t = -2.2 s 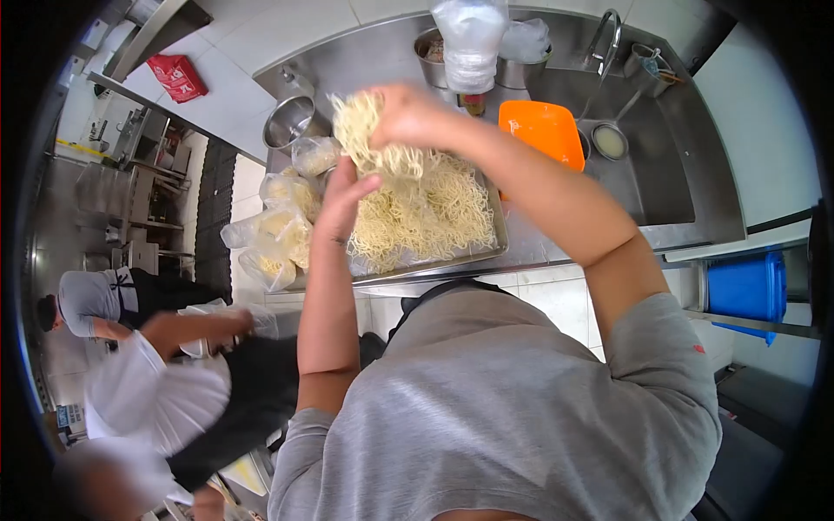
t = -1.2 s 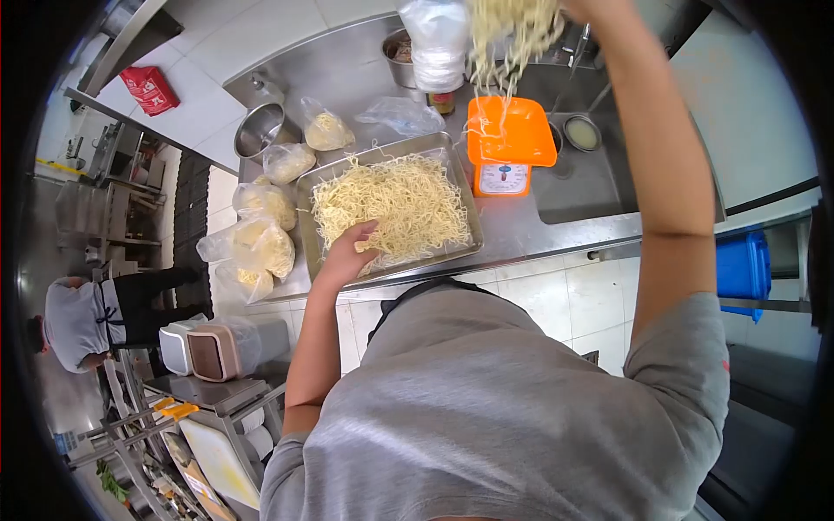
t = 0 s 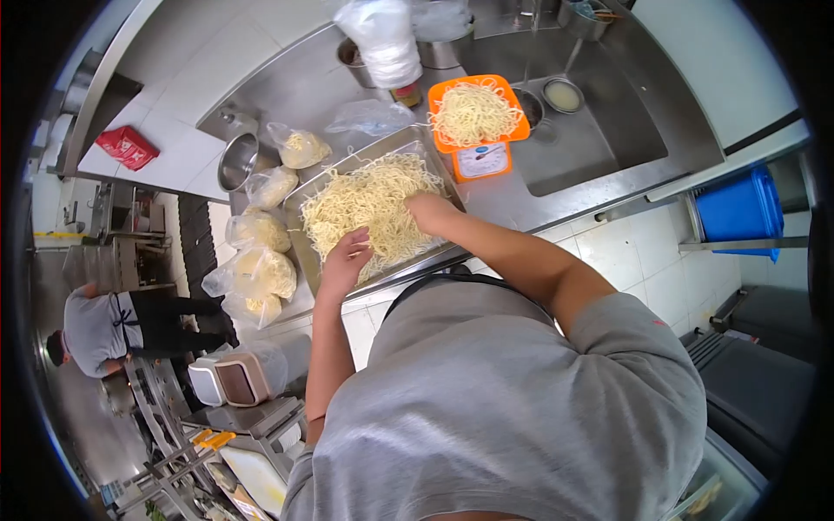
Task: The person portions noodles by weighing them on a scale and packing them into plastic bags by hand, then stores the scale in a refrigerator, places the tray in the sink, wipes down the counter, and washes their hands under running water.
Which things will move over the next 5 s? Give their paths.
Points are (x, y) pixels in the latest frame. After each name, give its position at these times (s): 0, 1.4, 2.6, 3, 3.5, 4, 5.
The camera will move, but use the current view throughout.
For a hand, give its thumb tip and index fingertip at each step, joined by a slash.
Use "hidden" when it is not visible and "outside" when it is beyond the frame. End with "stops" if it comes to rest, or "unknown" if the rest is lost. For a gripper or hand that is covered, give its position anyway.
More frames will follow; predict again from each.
metal noodle tray: (374, 211) (374, 211) (374, 211) (374, 211) (374, 211) (374, 211) (366, 247)
few noodle strands: hidden hidden (329, 158) (321, 46) (457, 84) hidden hidden
left hand: (371, 252)/(363, 227) (362, 242)/(356, 227) (372, 212)/(346, 187) (399, 187)/(394, 187) (379, 207)/(372, 195) (316, 254)/(302, 247) (304, 310)/(302, 315)
right hand: (415, 213)/(407, 208) (473, 77)/(469, 65) (334, 147)/(322, 140) outside (489, 75)/(471, 68) (485, 217)/(482, 207) (458, 209)/(452, 200)

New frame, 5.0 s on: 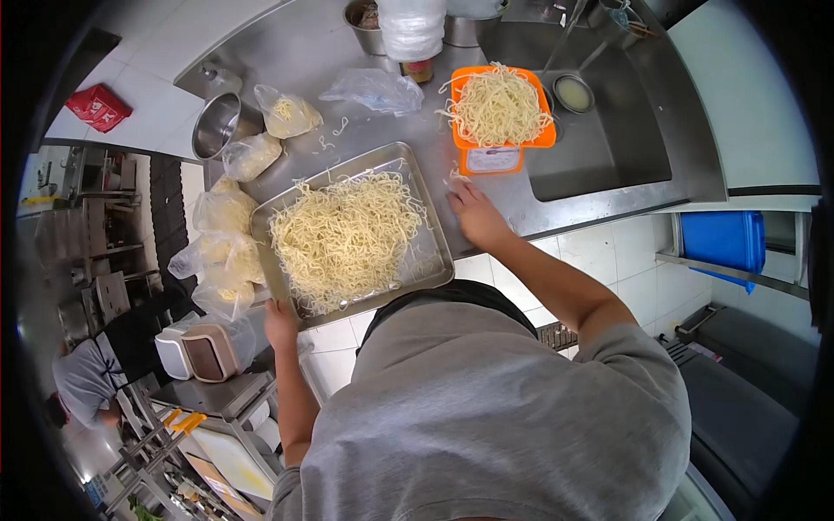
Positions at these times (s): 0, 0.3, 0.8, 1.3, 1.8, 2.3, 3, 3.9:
metal noodle tray: (352, 236) (355, 229) (355, 227) (372, 198) (365, 214) stops
clear plastic bag: hidden hidden hidden hidden outside (280, 240) (351, 222) (334, 209)
left hand: (281, 301)/(278, 305) (280, 295)/(277, 299) (282, 292)/(278, 296) (296, 266)/(288, 265) (281, 248)/(266, 232) (277, 229)/(277, 192) (349, 231)/(349, 227) (296, 226)/(284, 219)
right hand: (460, 209)/(454, 198) (479, 209)/(472, 200) (493, 230)/(487, 223) (552, 133)/(549, 120) outside (365, 221)/(342, 216) (389, 205)/(384, 182) (371, 211)/(363, 176)

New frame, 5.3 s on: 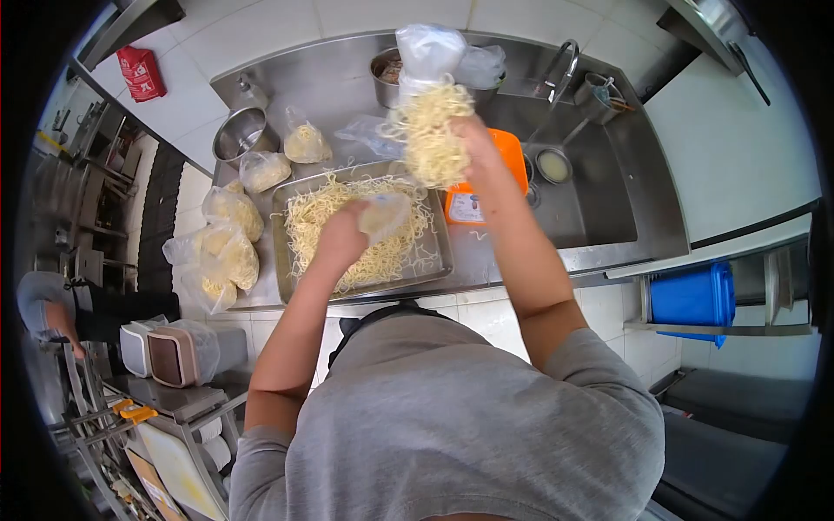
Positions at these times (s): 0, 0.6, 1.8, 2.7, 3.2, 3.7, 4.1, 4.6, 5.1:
portion of yellow noodles: (433, 133) (361, 222) (377, 220) (366, 221) (301, 197) (300, 168) (299, 163) stops
clear plastic bag: (384, 216) (364, 235) (380, 211) (367, 219) (305, 177) (300, 162) (301, 155) stops
portion of yellow noodles: hidden hidden hidden hidden hidden (365, 220) (364, 182) (314, 131) outside
left hand: (356, 233)/(364, 206) (362, 231)/(363, 217) (356, 221)/(360, 174) (347, 234)/(345, 188) (274, 169)/(277, 131) (271, 176)/(276, 148) (271, 155)/(266, 134) (344, 214)/(341, 208) (329, 239)/(334, 233)
right hand: (431, 128)/(423, 116) (364, 230)/(359, 213) (431, 191)/(449, 175) (359, 202)/(356, 191) (351, 152)/(357, 139) (359, 237)/(365, 204) (340, 187)/(374, 146) (280, 110)/(304, 76) outside

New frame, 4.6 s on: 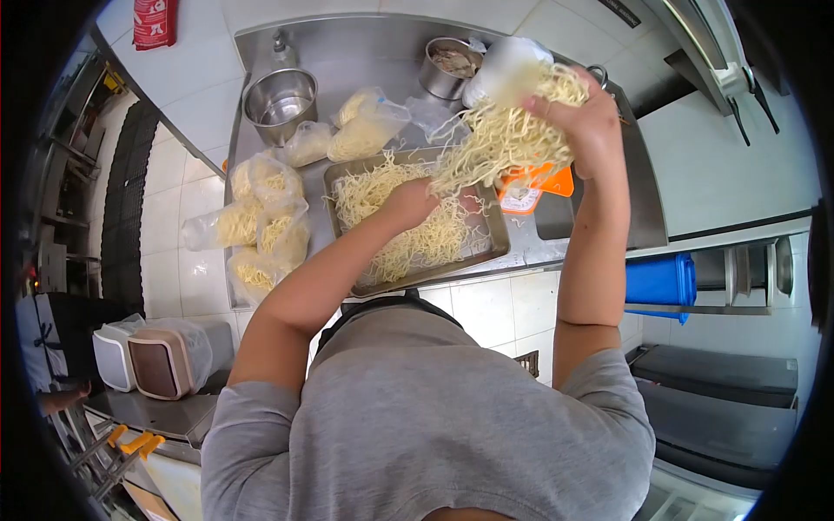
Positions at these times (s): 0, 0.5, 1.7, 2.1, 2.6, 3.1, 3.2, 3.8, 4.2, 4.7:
portion of yellow noodles: (521, 128) (640, 80) (532, 160) (539, 163) stops
small clump of noodles: hidden hidden hidden hidden hidden hidden (440, 212) (584, 137) (591, 129) hidden
left hand: (443, 199)/(429, 191) (404, 221)/(405, 215) (484, 217)/(483, 186) (502, 190)/(495, 168) (497, 179)/(489, 180) (585, 150)/(580, 138) (570, 152)/(567, 139) (454, 216)/(440, 215) (450, 221)/(439, 208) (548, 166)/(546, 141)
right hand: (523, 103)/(535, 79) (676, 48)/(676, 33) (555, 177)/(546, 154) (583, 163)/(579, 149) (586, 179)/(585, 170) (464, 228)/(459, 209) (446, 226)/(441, 211) (591, 128)/(585, 109) (602, 125)/(597, 111) (574, 142)/(572, 136)

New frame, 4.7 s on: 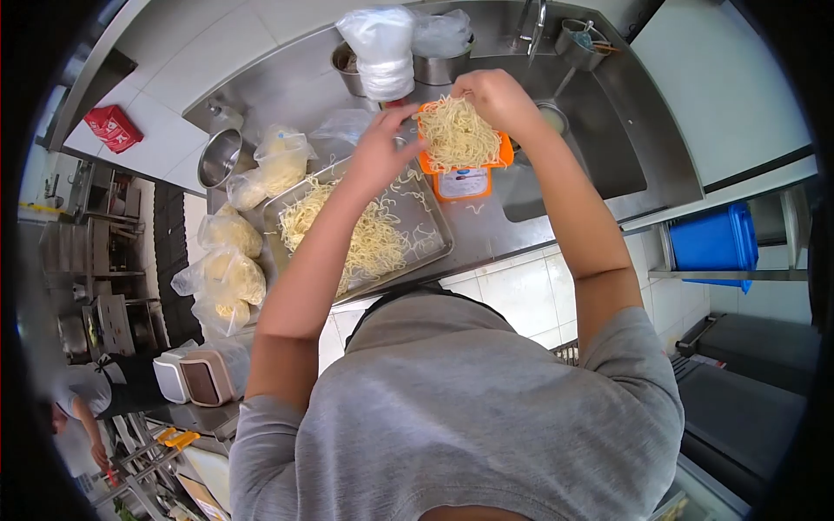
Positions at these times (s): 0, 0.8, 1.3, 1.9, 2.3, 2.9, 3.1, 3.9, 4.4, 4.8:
clear plastic bag: (341, 126) (341, 126) (341, 126) (341, 126) (341, 126) (341, 126) (341, 126) (341, 126) (359, 228) (352, 233)
few noodle strands: hidden (431, 58) (308, 140) hidden hidden hidden hidden hidden hidden hidden
left hand: (424, 143)/(415, 113) (418, 133)/(419, 103) (331, 205)/(331, 191) (338, 237)/(339, 222) (344, 238)/(348, 222) (340, 249)/(341, 233) (343, 240)/(345, 225) (297, 282)/(298, 273) (345, 204)/(346, 207) (327, 222)/(318, 212)
right hand: (464, 95)/(460, 89) outside (293, 51)/(273, 57) (458, 107)/(450, 101) (452, 70)/(445, 59) (439, 74)/(435, 58) (389, 17)/outside (314, 155)/(319, 125) (359, 221)/(363, 204) (360, 222)/(358, 214)

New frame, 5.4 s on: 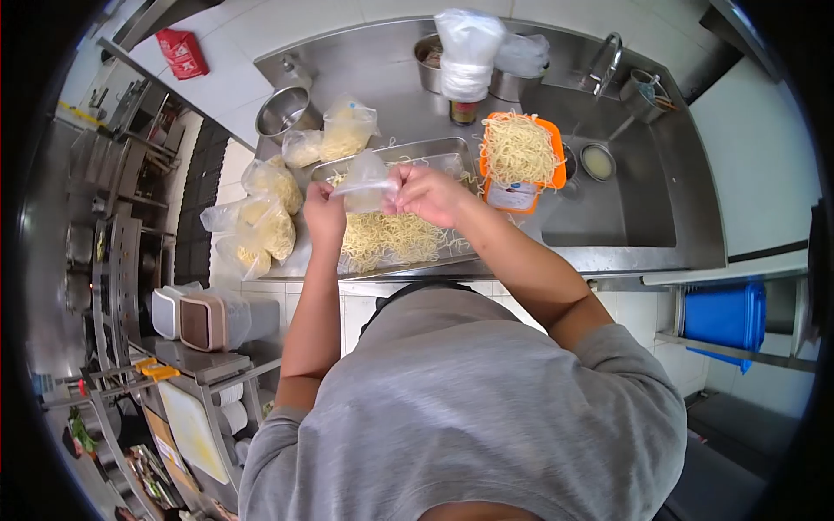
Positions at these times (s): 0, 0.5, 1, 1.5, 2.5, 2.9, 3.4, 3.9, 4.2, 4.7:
portion of yellow noodles: (519, 150) (519, 150) (502, 142) (495, 127) (425, 144) (439, 140) (430, 161) (421, 182) (417, 186) (404, 112)
clear plastic bag: (365, 185) (337, 187) (390, 210) (439, 205) (447, 163) (420, 174) (408, 191) (396, 209) (417, 202) (413, 120)
left hand: (347, 198)/(340, 188) (324, 209)/(330, 184) (356, 214)/(365, 190) (377, 212)/(389, 190) (402, 169)/(405, 142) (424, 165)/(418, 141) (448, 155)/(435, 136) (416, 199)/(409, 165) (404, 197)/(397, 160) (389, 111)/(383, 76)
right hand: (395, 195)/(396, 185) (471, 141)/(490, 102) (497, 164)/(504, 131) (486, 131)/(494, 109) (407, 175)/(411, 170) (419, 166)/(421, 165) (453, 156)/(444, 154) (432, 170)/(408, 134) (435, 172)/(425, 163) (542, 86)/(535, 71)

